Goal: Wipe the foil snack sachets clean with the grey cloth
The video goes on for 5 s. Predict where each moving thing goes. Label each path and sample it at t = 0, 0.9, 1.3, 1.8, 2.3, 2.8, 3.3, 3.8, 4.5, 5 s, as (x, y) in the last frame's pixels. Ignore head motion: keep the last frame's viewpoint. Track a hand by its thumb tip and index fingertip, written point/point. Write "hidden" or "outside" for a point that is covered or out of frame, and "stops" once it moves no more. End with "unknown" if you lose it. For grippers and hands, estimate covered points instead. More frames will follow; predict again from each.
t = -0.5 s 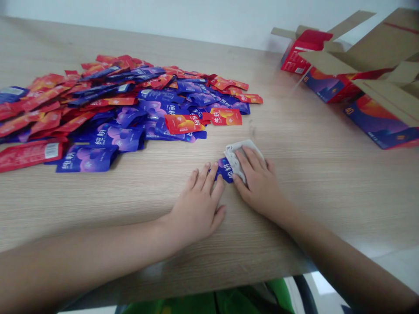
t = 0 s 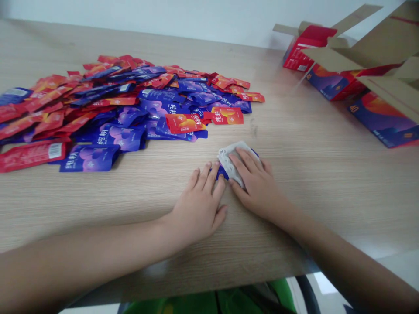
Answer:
grey cloth: (236, 160) (236, 159) (231, 162) (234, 160) (239, 157) (248, 155) (249, 154) (252, 154) (231, 162) (230, 163)
right hand: (234, 178)/(231, 156) (234, 177)/(230, 156) (228, 183)/(225, 159) (233, 179)/(229, 156) (235, 175)/(233, 154) (241, 169)/(242, 149) (242, 169)/(243, 149) (245, 166)/(245, 147) (229, 181)/(225, 160) (228, 184)/(223, 161)

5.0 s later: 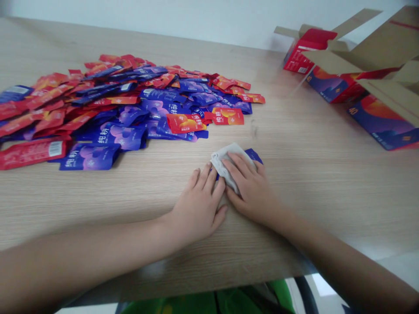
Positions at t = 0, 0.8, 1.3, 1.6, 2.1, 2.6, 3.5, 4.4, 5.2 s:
grey cloth: (230, 163) (247, 156) (242, 158) (249, 155) (251, 154) (251, 154) (247, 155) (238, 158) (232, 162)
right hand: (228, 185)/(223, 162) (239, 172)/(241, 150) (233, 177)/(236, 154) (242, 169)/(243, 149) (244, 167)/(246, 147) (243, 167)/(246, 148) (240, 170)/(240, 150) (235, 176)/(233, 154) (228, 183)/(226, 160)

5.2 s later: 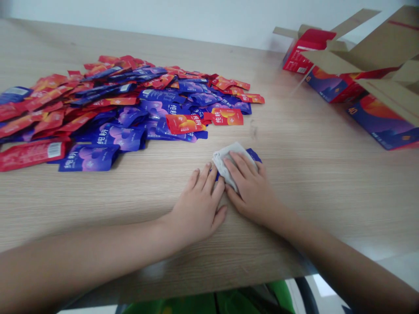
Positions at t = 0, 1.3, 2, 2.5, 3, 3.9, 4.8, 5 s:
grey cloth: (232, 162) (244, 156) (234, 160) (240, 158) (246, 155) (244, 156) (246, 156) (232, 164)
right hand: (228, 183)/(225, 160) (237, 172)/(239, 152) (233, 179)/(229, 158) (237, 174)/(234, 154) (240, 171)/(239, 151) (237, 173)/(236, 153) (238, 172)/(239, 152) (229, 181)/(226, 160)

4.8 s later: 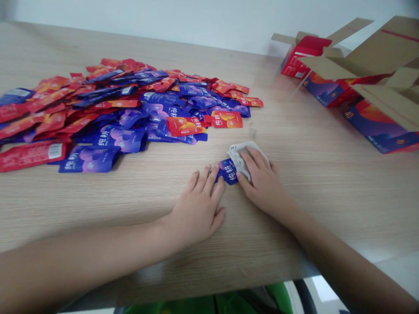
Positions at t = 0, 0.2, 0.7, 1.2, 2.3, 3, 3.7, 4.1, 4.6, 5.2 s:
grey cloth: (245, 158) (231, 166) (233, 164) (241, 160) (231, 166) (248, 158) (239, 160) (230, 166) (233, 164) (248, 158)
right hand: (237, 174)/(237, 155) (228, 183)/(225, 162) (230, 181)/(228, 160) (235, 174)/(235, 154) (229, 182)/(225, 160) (239, 171)/(241, 152) (234, 176)/(233, 155) (227, 183)/(223, 162) (230, 181)/(227, 159) (240, 171)/(242, 151)

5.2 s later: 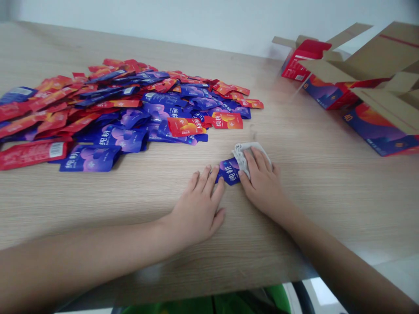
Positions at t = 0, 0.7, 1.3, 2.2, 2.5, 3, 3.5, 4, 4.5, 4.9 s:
grey cloth: (249, 159) (232, 165) (247, 159) (237, 163) (232, 165) (231, 165) (231, 165) (235, 163) (244, 160) (233, 164)
right hand: (241, 172)/(243, 153) (229, 183)/(226, 161) (239, 173)/(240, 153) (234, 178)/(231, 158) (229, 182)/(225, 162) (227, 183)/(224, 163) (229, 183)/(226, 162) (233, 180)/(230, 159) (238, 174)/(237, 155) (231, 182)/(227, 161)

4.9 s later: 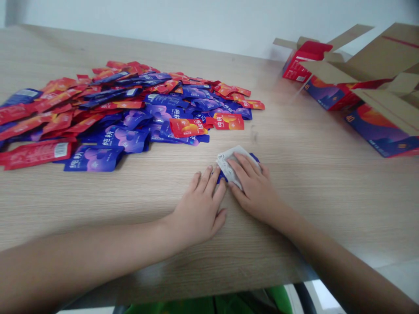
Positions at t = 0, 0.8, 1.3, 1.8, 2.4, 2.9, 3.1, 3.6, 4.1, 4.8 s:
grey cloth: (234, 165) (235, 166) (231, 167) (230, 168) (248, 160) (252, 158) (232, 166) (237, 165) (230, 168) (251, 158)
right hand: (232, 182)/(228, 162) (231, 181)/(229, 161) (229, 183)/(225, 163) (228, 185)/(223, 164) (240, 173)/(240, 155) (244, 171)/(246, 151) (230, 184)/(227, 162) (232, 182)/(231, 160) (228, 187)/(224, 164) (243, 171)/(245, 152)

